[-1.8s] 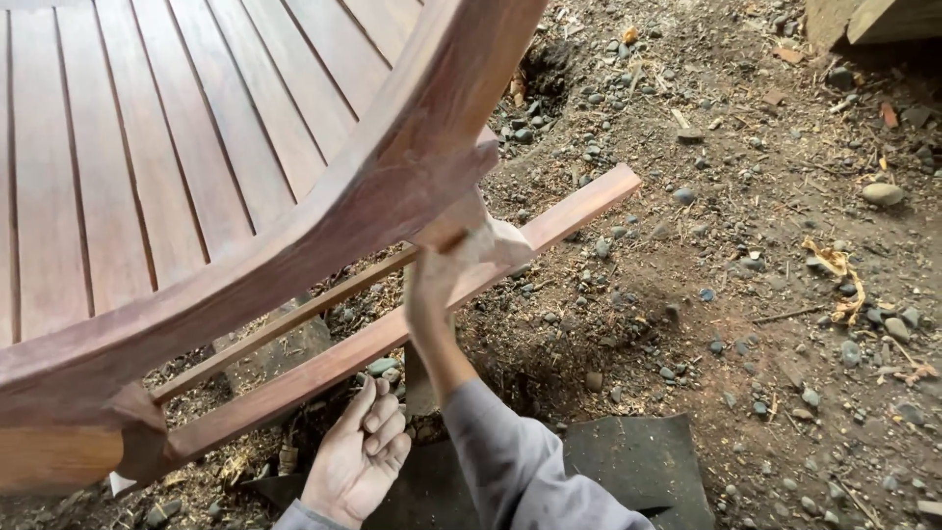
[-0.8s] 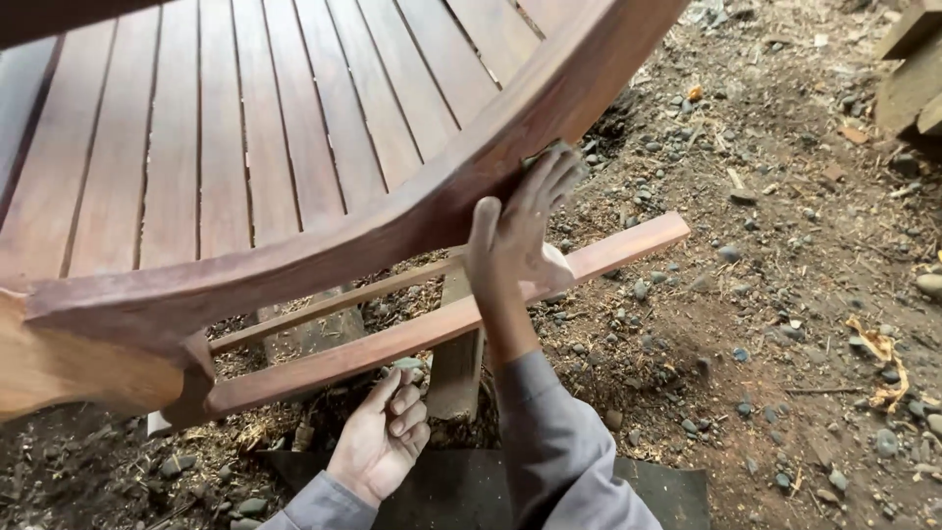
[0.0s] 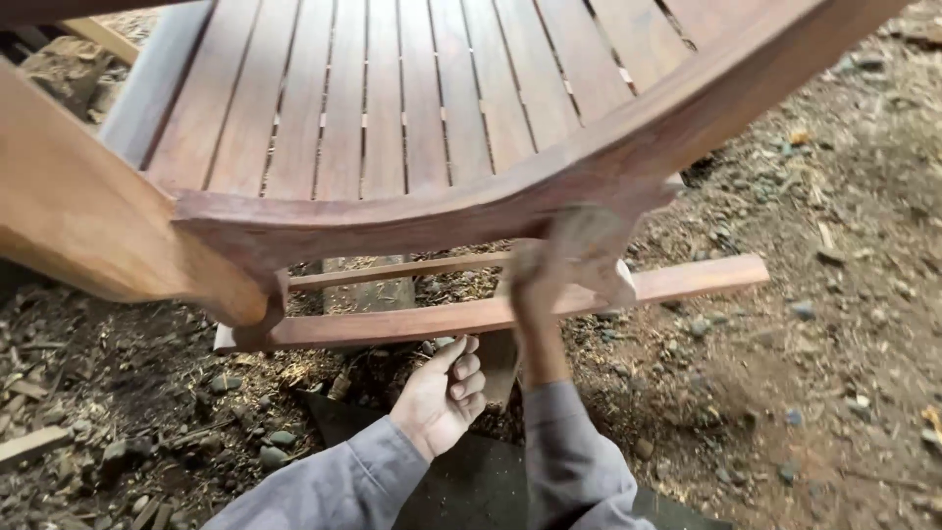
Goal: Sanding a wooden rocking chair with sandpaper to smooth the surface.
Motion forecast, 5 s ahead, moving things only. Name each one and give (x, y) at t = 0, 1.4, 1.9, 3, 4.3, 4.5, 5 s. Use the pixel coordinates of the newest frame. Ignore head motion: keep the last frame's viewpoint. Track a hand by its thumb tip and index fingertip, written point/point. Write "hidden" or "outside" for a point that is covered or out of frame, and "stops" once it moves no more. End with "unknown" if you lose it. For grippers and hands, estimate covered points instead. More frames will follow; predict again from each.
folded gray sandpaper: (571, 224) (307, 198) (362, 156) (432, 207) (237, 242) (417, 231) (362, 209)
left hand: (465, 338)/(471, 344) (394, 273)/(324, 232) (377, 239)/(333, 190) (452, 228)/(444, 218) (318, 262)/(301, 270) (434, 292)/(403, 243) (414, 267)/(369, 221)
right hand: (524, 255)/(555, 216) (642, 223)/(624, 207) (646, 227)/(622, 214) (644, 231)/(613, 227) (638, 229)/(620, 209) (640, 234)/(620, 210) (587, 243)/(613, 234)

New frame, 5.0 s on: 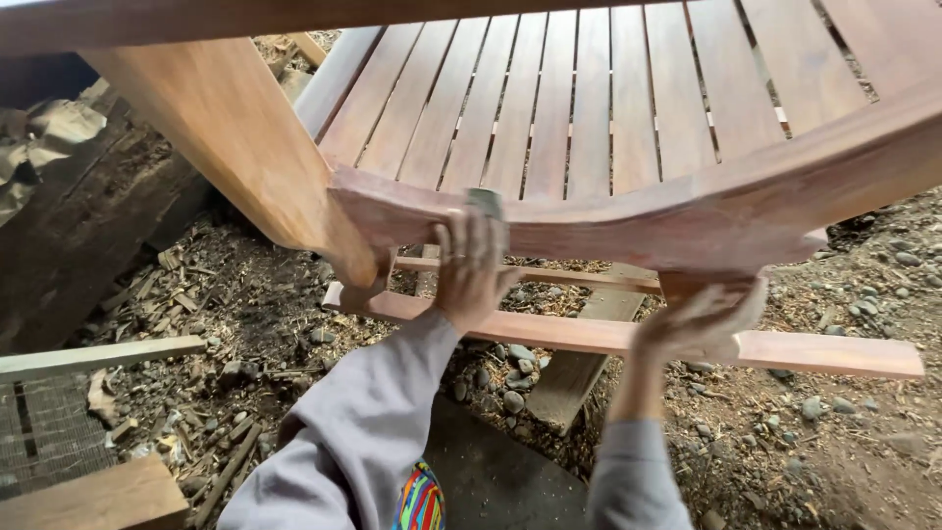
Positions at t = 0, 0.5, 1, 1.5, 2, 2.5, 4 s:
folded gray sandpaper: (483, 205) (548, 236) (617, 240) (651, 224) (771, 184) outside outside
left hand: (519, 267)/(487, 217) (506, 285)/(515, 257) (494, 269)/(494, 266) (435, 208)/(458, 199) (437, 210)/(456, 199) (440, 218)/(460, 199) (449, 220)/(460, 205)
right hand: (709, 277)/(742, 274) (509, 290)/(548, 229) (568, 262)/(644, 228) (608, 251)/(686, 201) (706, 189)/(827, 159) outside outside

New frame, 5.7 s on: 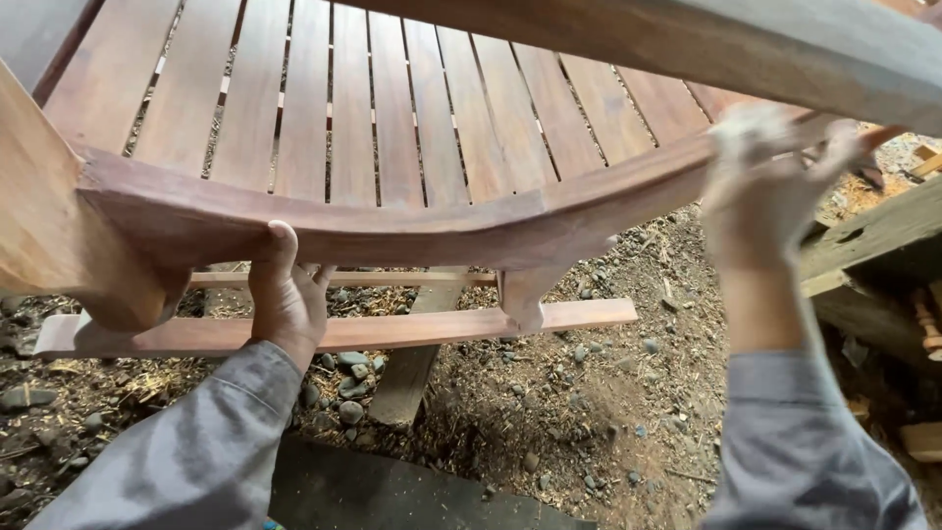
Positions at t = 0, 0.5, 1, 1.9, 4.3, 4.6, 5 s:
folded gray sandpaper: (748, 130) (720, 164) (660, 184) (686, 205) (739, 164) (640, 91) (714, 67)
left hand: (284, 229)/(285, 221) (278, 217)/(277, 212) (280, 213)/(275, 209) (277, 219)/(279, 219) (298, 237)/(309, 261) (210, 186)/outside outside
right hand: (786, 124)/(765, 143) (684, 156)/(717, 128) (582, 200)/(679, 182) (675, 200)/(738, 182) (607, 174)/(676, 159) (587, 210)/(593, 141) (696, 86)/outside

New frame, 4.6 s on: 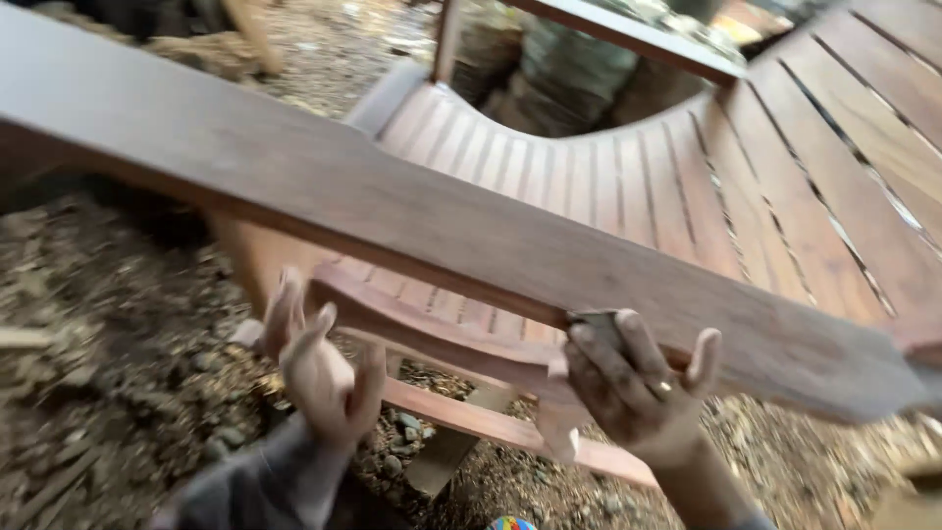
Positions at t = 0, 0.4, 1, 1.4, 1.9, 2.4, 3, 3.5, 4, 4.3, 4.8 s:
folded gray sandpaper: (598, 325) (604, 340) (464, 310) (558, 347) (472, 313) (372, 279) (308, 253) (635, 373) (715, 404) outside (743, 383)
left hand: (375, 332)/(328, 299) (429, 178)/(388, 179) (456, 194)/(442, 184) (334, 137)/(353, 120) (302, 132)/(314, 109) (300, 133)/(309, 113) (298, 140)/(300, 120) (343, 199)/(364, 138) (424, 304)/(473, 201) (433, 300)/(480, 197) (433, 304)/(477, 202)
right hand: (555, 380)/(560, 346) (599, 344)/(636, 310) (439, 309)/(479, 320) (534, 329)/(561, 332) (456, 303)/(469, 314) (355, 262)/(385, 234) (319, 246)/(331, 244) (604, 350)/(625, 351) (693, 377)/(716, 394) outside (724, 391)/(721, 363)

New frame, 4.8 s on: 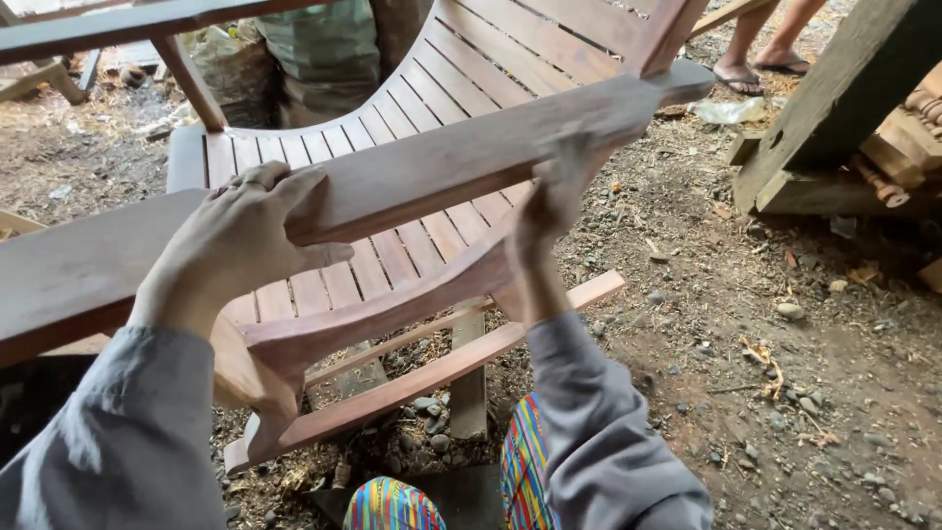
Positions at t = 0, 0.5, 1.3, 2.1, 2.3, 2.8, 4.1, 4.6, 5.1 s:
folded gray sandpaper: (567, 152) (634, 132) (659, 116) (677, 106) (571, 165) (506, 208) hidden (143, 312) (68, 340)
left hand: (349, 253)/(321, 166) (361, 247)/(329, 155) (358, 249)/(331, 158) (376, 255)/(344, 170) (390, 249)/(356, 170) (276, 243)/(232, 248) (72, 210)/(85, 214) (41, 233)/(47, 222) (48, 226)/(52, 233)
right hand: (562, 165)/(548, 151) (630, 143)/(607, 147) (651, 129)/(654, 118) (685, 107)/(682, 114) (560, 175)/(555, 166) (466, 223)/(477, 208) unknown

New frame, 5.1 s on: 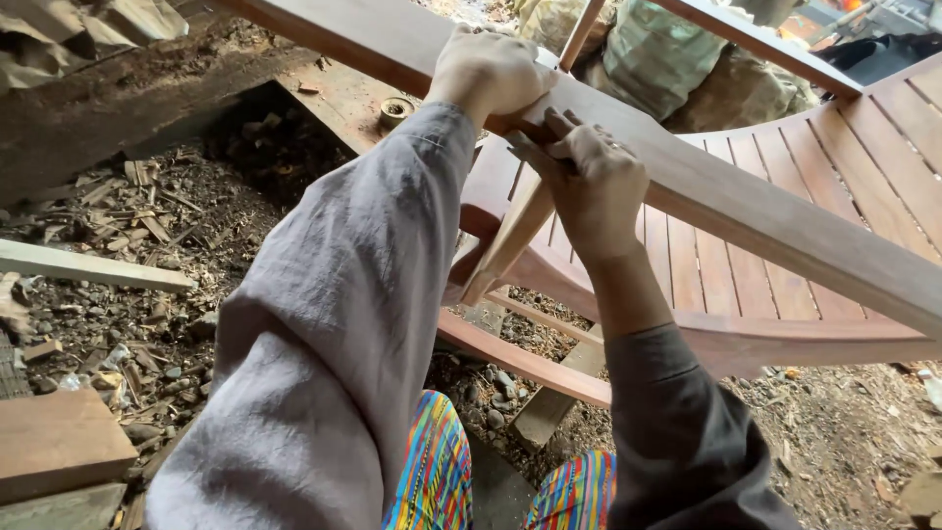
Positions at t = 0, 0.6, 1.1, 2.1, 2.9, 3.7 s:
folded gray sandpaper: (536, 147) (531, 135) (593, 165) (492, 127) (606, 211) outside
left hand: (560, 67)/(528, 69) (580, 49)/(531, 88) (566, 145)/(561, 126) (476, 105)/(491, 94) (587, 182)/(615, 181) (238, 25)/outside
right hand: (527, 153)/(563, 165) (518, 141)/(563, 149) (612, 185)/(629, 164) (729, 183)/(735, 175) (738, 181)/(744, 176) (732, 192)/(732, 189)

